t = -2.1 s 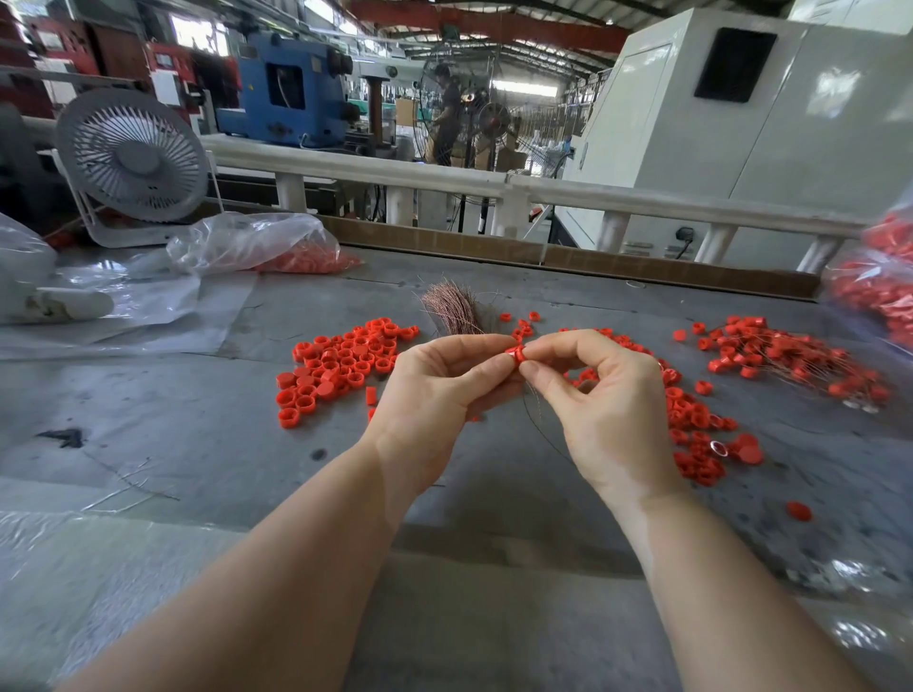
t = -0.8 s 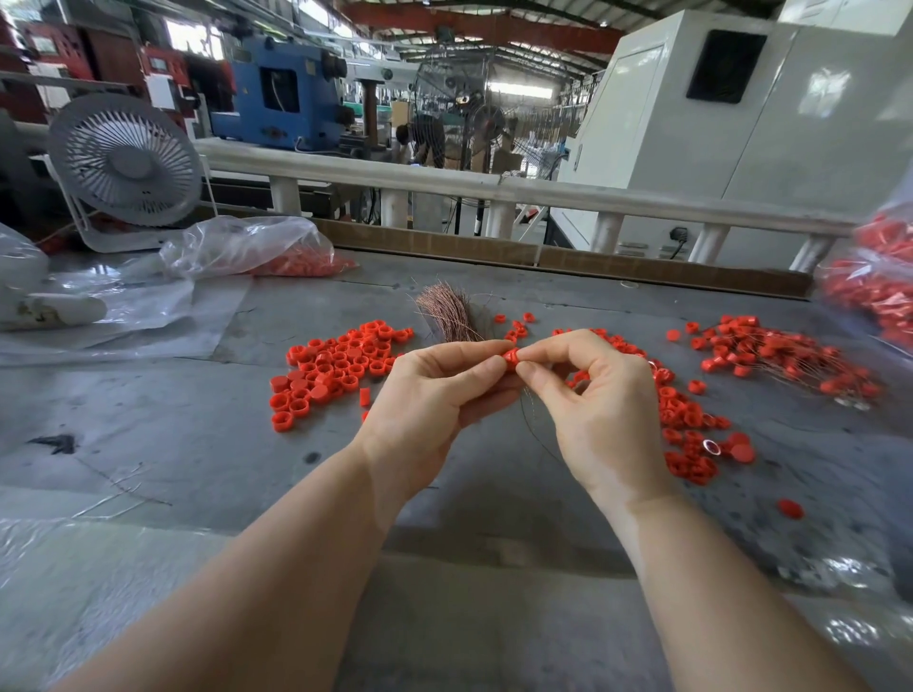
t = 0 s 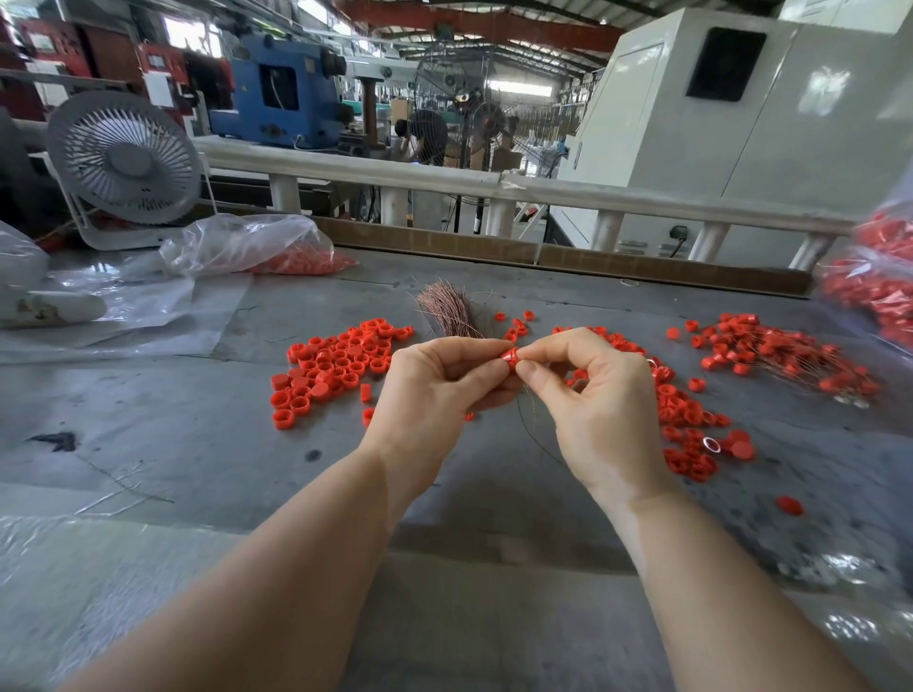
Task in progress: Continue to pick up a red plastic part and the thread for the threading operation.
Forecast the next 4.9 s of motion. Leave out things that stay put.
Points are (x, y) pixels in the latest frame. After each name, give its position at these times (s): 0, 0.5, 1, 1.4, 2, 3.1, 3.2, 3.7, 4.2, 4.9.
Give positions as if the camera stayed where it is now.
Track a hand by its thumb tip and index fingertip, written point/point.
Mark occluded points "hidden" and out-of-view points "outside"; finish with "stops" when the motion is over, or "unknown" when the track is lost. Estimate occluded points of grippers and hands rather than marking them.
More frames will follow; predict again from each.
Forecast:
red plastic cap: (509, 358) (509, 361) (510, 362) (497, 357) (489, 352) (508, 353) (503, 348) (496, 361) (502, 358) (512, 344)
thin copper wire thread: (525, 421) (532, 416) (531, 406) (530, 399) (529, 389) (530, 394) (531, 394) (520, 418) (524, 412) (530, 402)
left hand: (508, 368)/(518, 350) (507, 368)/(517, 354) (506, 370)/(520, 354) (509, 367)/(511, 353) (485, 346)/(506, 342) (506, 350)/(528, 347) (498, 346)/(525, 339) (491, 357)/(508, 353) (497, 338)/(525, 358) (506, 347)/(523, 354)
right hand: (516, 361)/(514, 358) (517, 366)/(508, 362) (518, 366)/(507, 366) (523, 363)/(496, 349) (545, 350)/(525, 341) (536, 358)/(520, 349) (535, 356)/(522, 347) (538, 355)/(525, 349) (510, 363)/(502, 351) (516, 355)/(510, 344)

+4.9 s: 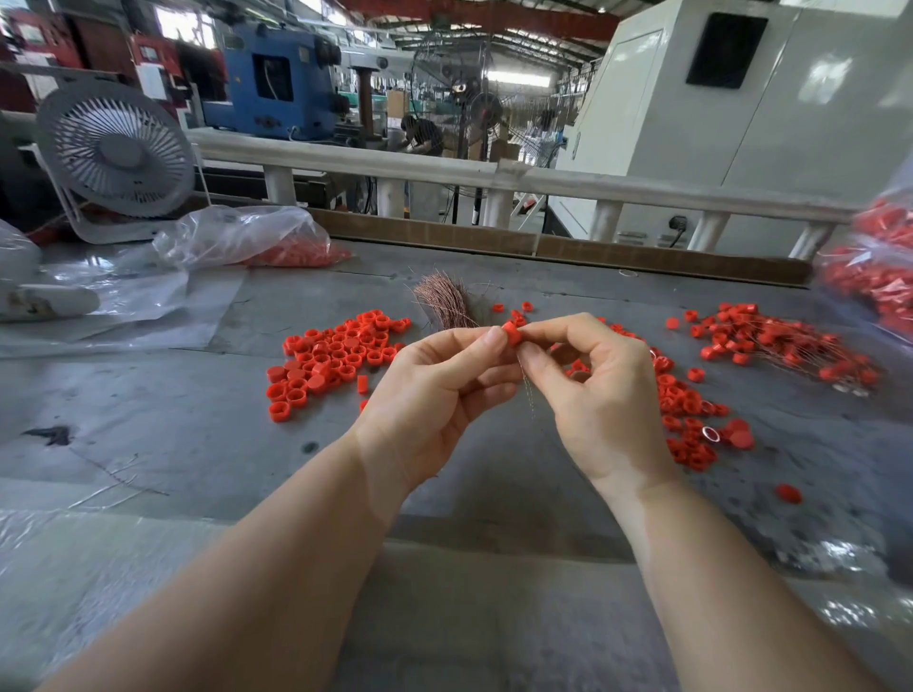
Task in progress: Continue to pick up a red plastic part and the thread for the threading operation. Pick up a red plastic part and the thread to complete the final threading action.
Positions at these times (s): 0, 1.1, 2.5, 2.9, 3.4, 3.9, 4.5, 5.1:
thin copper wire thread: (528, 392) (538, 400) (518, 435) (538, 499) (598, 481) (644, 466) hidden hidden
left hand: (503, 336)/(521, 344) (504, 344)/(536, 339) (517, 356)/(531, 364) (485, 333)/(497, 335) (443, 342)/(451, 337) (442, 358)/(452, 349) (454, 366)/(462, 356) (412, 356)/(435, 341)
right hand: (513, 345)/(507, 334) (535, 333)/(527, 331) (496, 341)/(481, 335) (496, 378)/(487, 365) (607, 358)/(596, 346) (673, 406)/(667, 395) (509, 384)/(520, 371) (556, 369)/(508, 343)

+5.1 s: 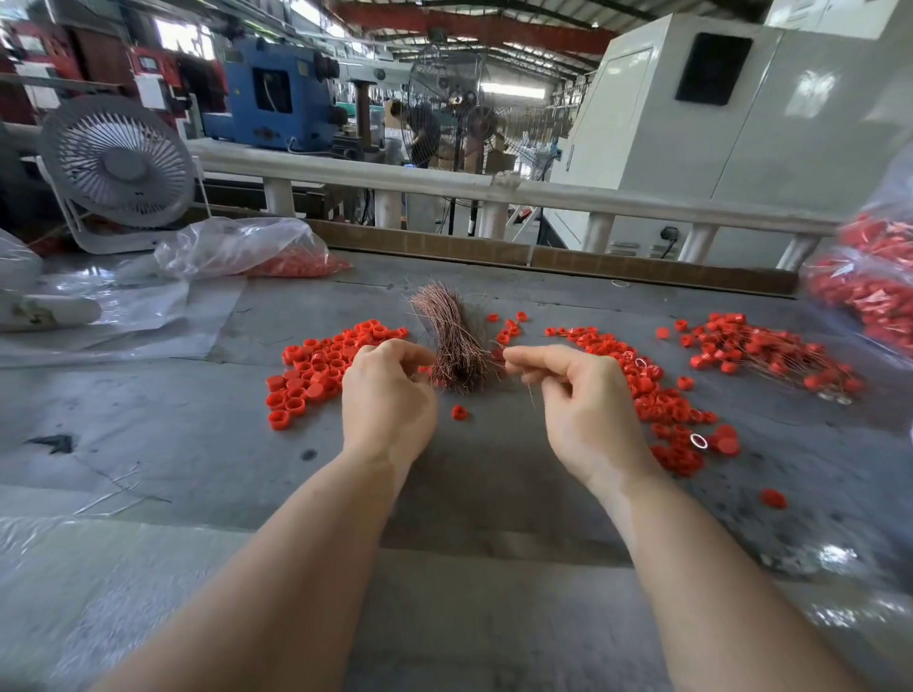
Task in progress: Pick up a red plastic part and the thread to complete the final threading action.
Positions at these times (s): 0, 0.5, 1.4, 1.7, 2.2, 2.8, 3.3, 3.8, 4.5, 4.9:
thin copper wire thread: (531, 392) (567, 350) (538, 349) (518, 345) (508, 349) (508, 350) (508, 349) (510, 350) (512, 352) (504, 360)
left hand: (409, 365)/(432, 350) (394, 394)/(405, 368) (489, 376)/(496, 357) (479, 351)/(498, 348) (477, 340)/(496, 356) (481, 348)/(493, 343) (474, 337)/(490, 353) (482, 352)/(501, 342) (481, 366)/(501, 345) (486, 365)/(502, 353)
right hand: (548, 377)/(502, 353) (568, 327)/(554, 305) (546, 335)/(532, 321) (530, 349)/(521, 334) (527, 350)/(516, 345) (526, 348)/(516, 345) (526, 349)/(516, 345) (528, 349)/(517, 344) (526, 350)/(516, 346) (514, 354)/(503, 354)

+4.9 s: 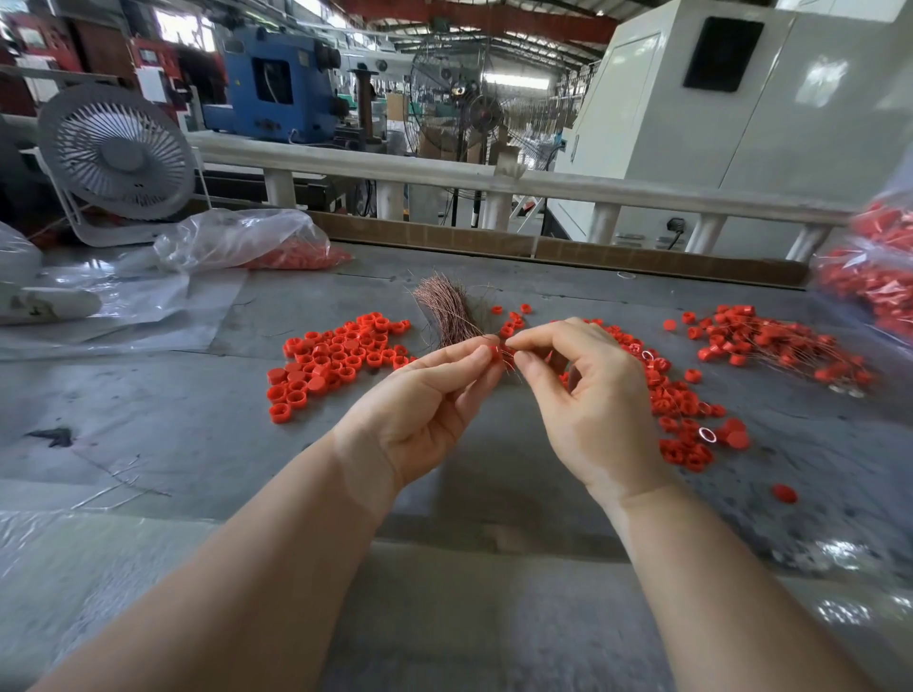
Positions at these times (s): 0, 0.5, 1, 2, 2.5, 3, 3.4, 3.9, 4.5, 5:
left hand: (490, 358)/(507, 345) (495, 361)/(515, 354) (489, 358)/(513, 335) (481, 343)/(494, 329) (487, 348)/(505, 329) stops

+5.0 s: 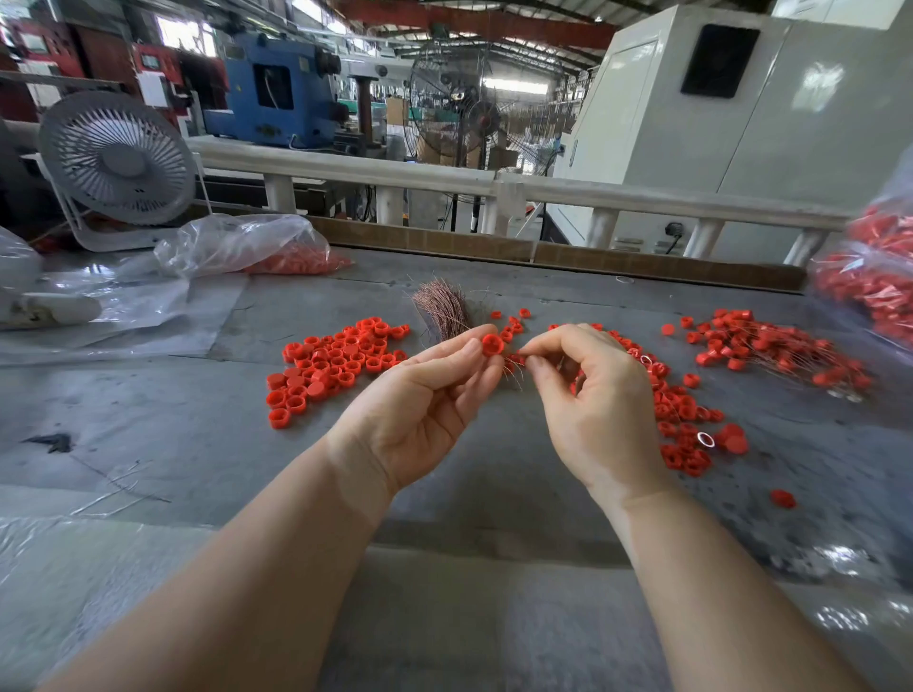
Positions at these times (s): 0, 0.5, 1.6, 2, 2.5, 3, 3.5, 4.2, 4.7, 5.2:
thin copper wire thread: (515, 355) (517, 356) (505, 382) (516, 416) (518, 430) (515, 407) (511, 380) (520, 429) (518, 425) (521, 418)
small red plastic insert: hidden hidden hidden (468, 414) (468, 414) (468, 414) (510, 423) (523, 358) (512, 360) (508, 355)
left hand: (483, 353)/(502, 331) (486, 358)/(508, 332) (487, 352)/(507, 326) (480, 349)/(497, 334) (474, 357)/(482, 340) (475, 346)/(493, 331) (488, 361)/(506, 342) (490, 366)/(506, 353) (491, 365)/(503, 348) (497, 361)/(514, 345)
right hand: (531, 356)/(521, 357) (530, 355)/(521, 354) (500, 362)/(492, 361) (526, 351)/(518, 352) (603, 393)/(578, 362) (494, 397)/(455, 396) (515, 411)/(494, 404) (516, 366)/(523, 354) (514, 362)/(509, 349) (510, 359)/(505, 350)

